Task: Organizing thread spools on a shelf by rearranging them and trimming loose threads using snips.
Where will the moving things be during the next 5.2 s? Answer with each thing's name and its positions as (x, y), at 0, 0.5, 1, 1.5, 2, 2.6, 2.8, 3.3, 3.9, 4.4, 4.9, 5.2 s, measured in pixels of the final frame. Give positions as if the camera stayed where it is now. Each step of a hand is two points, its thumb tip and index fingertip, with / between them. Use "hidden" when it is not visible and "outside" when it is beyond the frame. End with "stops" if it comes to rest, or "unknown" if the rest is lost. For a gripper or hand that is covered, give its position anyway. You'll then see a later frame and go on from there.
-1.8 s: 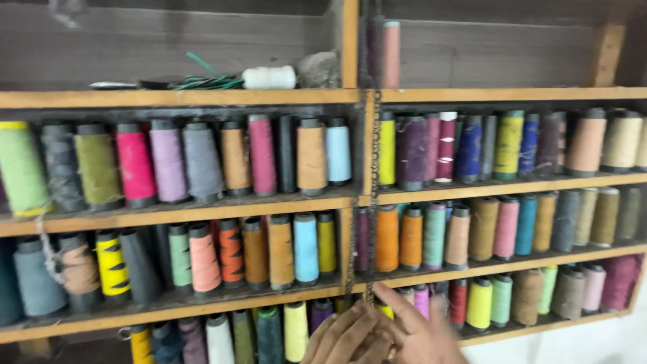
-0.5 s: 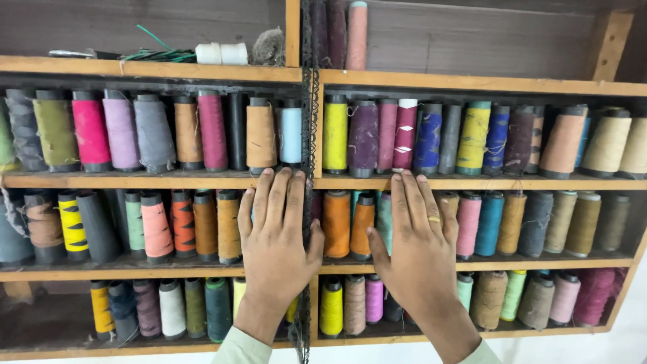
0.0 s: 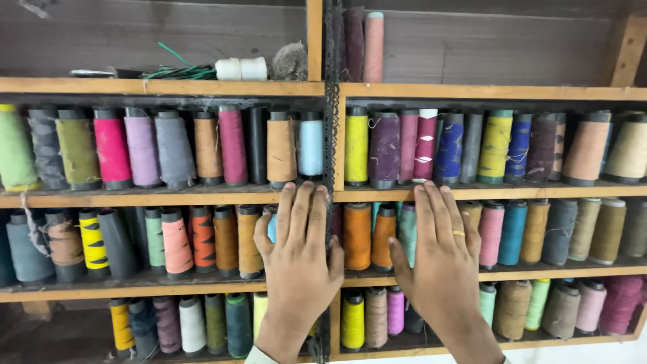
left hand: (330, 240)/(322, 189) (333, 241)/(319, 190) (329, 244)/(316, 194) (330, 243)/(315, 193) (333, 245)/(319, 197) (345, 237)/(325, 197) (352, 272)/(334, 225) (352, 303)/(324, 265) (282, 288)/(243, 271) (209, 246)/(192, 242) outside outside
right hand: (392, 238)/(419, 189) (391, 238)/(418, 188) (391, 239)/(416, 188) (392, 238)/(417, 189) (392, 241)/(414, 192) (386, 237)/(420, 192) (361, 284)/(378, 235) (351, 316)/(377, 265) (349, 319)/(384, 269) (321, 323)/(344, 277) outside outside

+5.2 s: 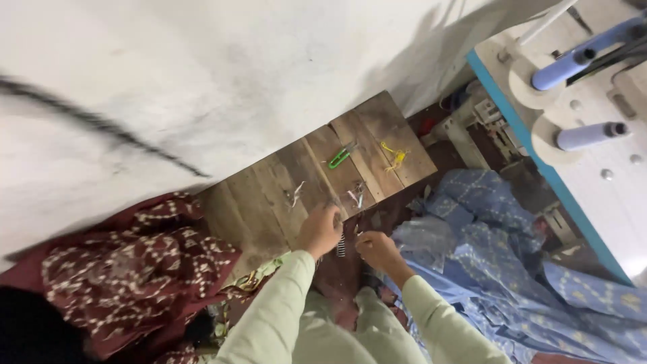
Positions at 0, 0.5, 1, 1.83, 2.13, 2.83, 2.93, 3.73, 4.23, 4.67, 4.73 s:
green thread snips: (341, 157) (338, 170) (345, 199) outside hidden hidden hidden hidden hidden hidden hidden
left hand: (340, 216)/(338, 206) (335, 185)/(328, 176) (341, 220)/(337, 218) unknown
right hand: (360, 236)/(357, 231) (355, 196)/(352, 194) (350, 188)/(342, 191) outside unknown

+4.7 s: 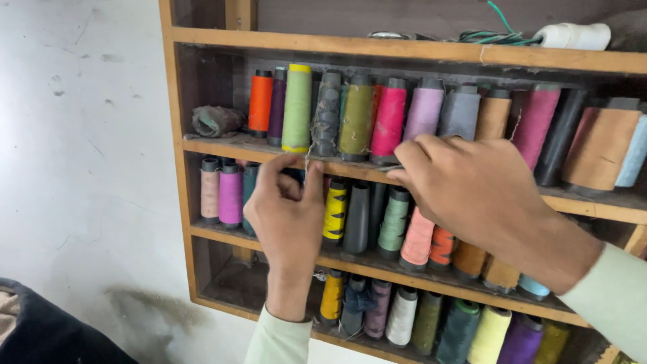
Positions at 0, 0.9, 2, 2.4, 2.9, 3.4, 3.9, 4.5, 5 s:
green thread snips: (394, 167) hidden outside outside outside outside outside outside outside
left hand: (317, 162)/(304, 165) (424, 298)/(383, 313) outside outside outside outside outside outside outside
right hand: (385, 168)/(418, 164) (405, 196)/(437, 211) outside outside outside outside outside outside outside

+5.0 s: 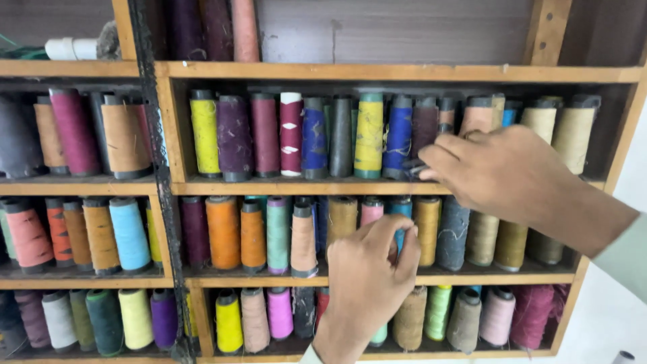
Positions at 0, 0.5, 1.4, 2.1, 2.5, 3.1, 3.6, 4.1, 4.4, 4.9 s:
green thread snips: (418, 167) (411, 165) (601, 159) (565, 173) (540, 179) (563, 314) (550, 318) (543, 330) (548, 351) (534, 346)
purple loose thread: (410, 196) hidden hidden (397, 193) stops
left hand: (407, 228)/(409, 232) (416, 255)/(414, 262) (437, 205)/(422, 176) (530, 211)/(538, 187) (507, 223)/(518, 176) (485, 361)/(491, 356) (519, 323)/(518, 321) (529, 357)/(531, 353) outside (536, 362)/outside
right hand: (430, 167)/(438, 161) (421, 166)/(431, 162) (612, 167)/(634, 161) (585, 172)/(595, 180) (554, 181)/(580, 190) (568, 322)/(580, 316) (554, 325)/(569, 328) (574, 343)/(565, 336) (552, 357)/(570, 359) (549, 347)/(553, 346)

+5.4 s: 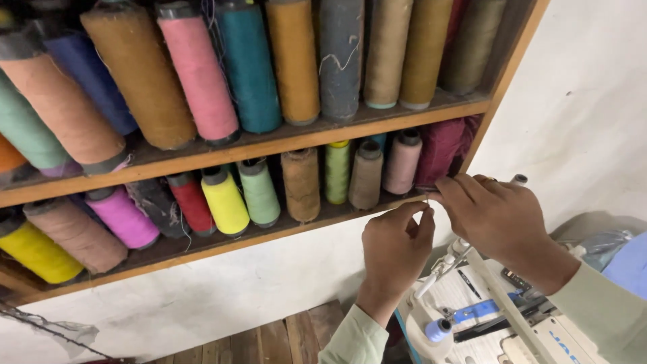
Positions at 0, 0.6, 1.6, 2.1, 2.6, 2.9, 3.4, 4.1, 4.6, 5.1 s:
green thread snips: (431, 190) (444, 202) (456, 225) (302, 275) (191, 247) (172, 261) (126, 272) (92, 278) (112, 273) (152, 293)
left hand: (424, 213)/(429, 213) (409, 232)/(414, 234) (393, 256)/(385, 260) (198, 242)/(190, 236) (125, 270)/(125, 268) (72, 281)/(67, 281) (67, 284)/(58, 278) (63, 294)/(63, 295) (52, 280)/(39, 284) (45, 277)/(38, 288)
right hand: (443, 189)/(451, 188) (443, 203)/(460, 211) (448, 229)/(457, 219) (291, 281)/(302, 260) (179, 246)/(197, 233) (156, 266)/(175, 249) (118, 280)/(132, 266) (85, 286)/(106, 282) (86, 279)/(109, 259) (117, 294)/(138, 276)

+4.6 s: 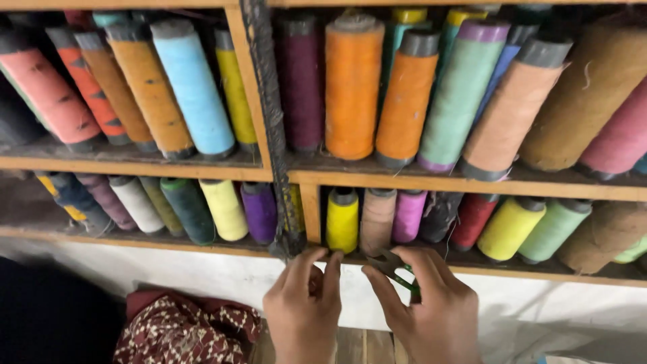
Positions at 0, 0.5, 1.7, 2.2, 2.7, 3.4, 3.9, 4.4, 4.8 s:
green thread snips: (396, 269) (431, 302) outside (565, 359) (627, 326) outside outside outside outside
left hand: (339, 257)/(328, 256) (352, 256)/(347, 265) outside unknown
right hand: (372, 266)/(393, 254) (394, 289)/(415, 280) outside/(488, 361) unknown

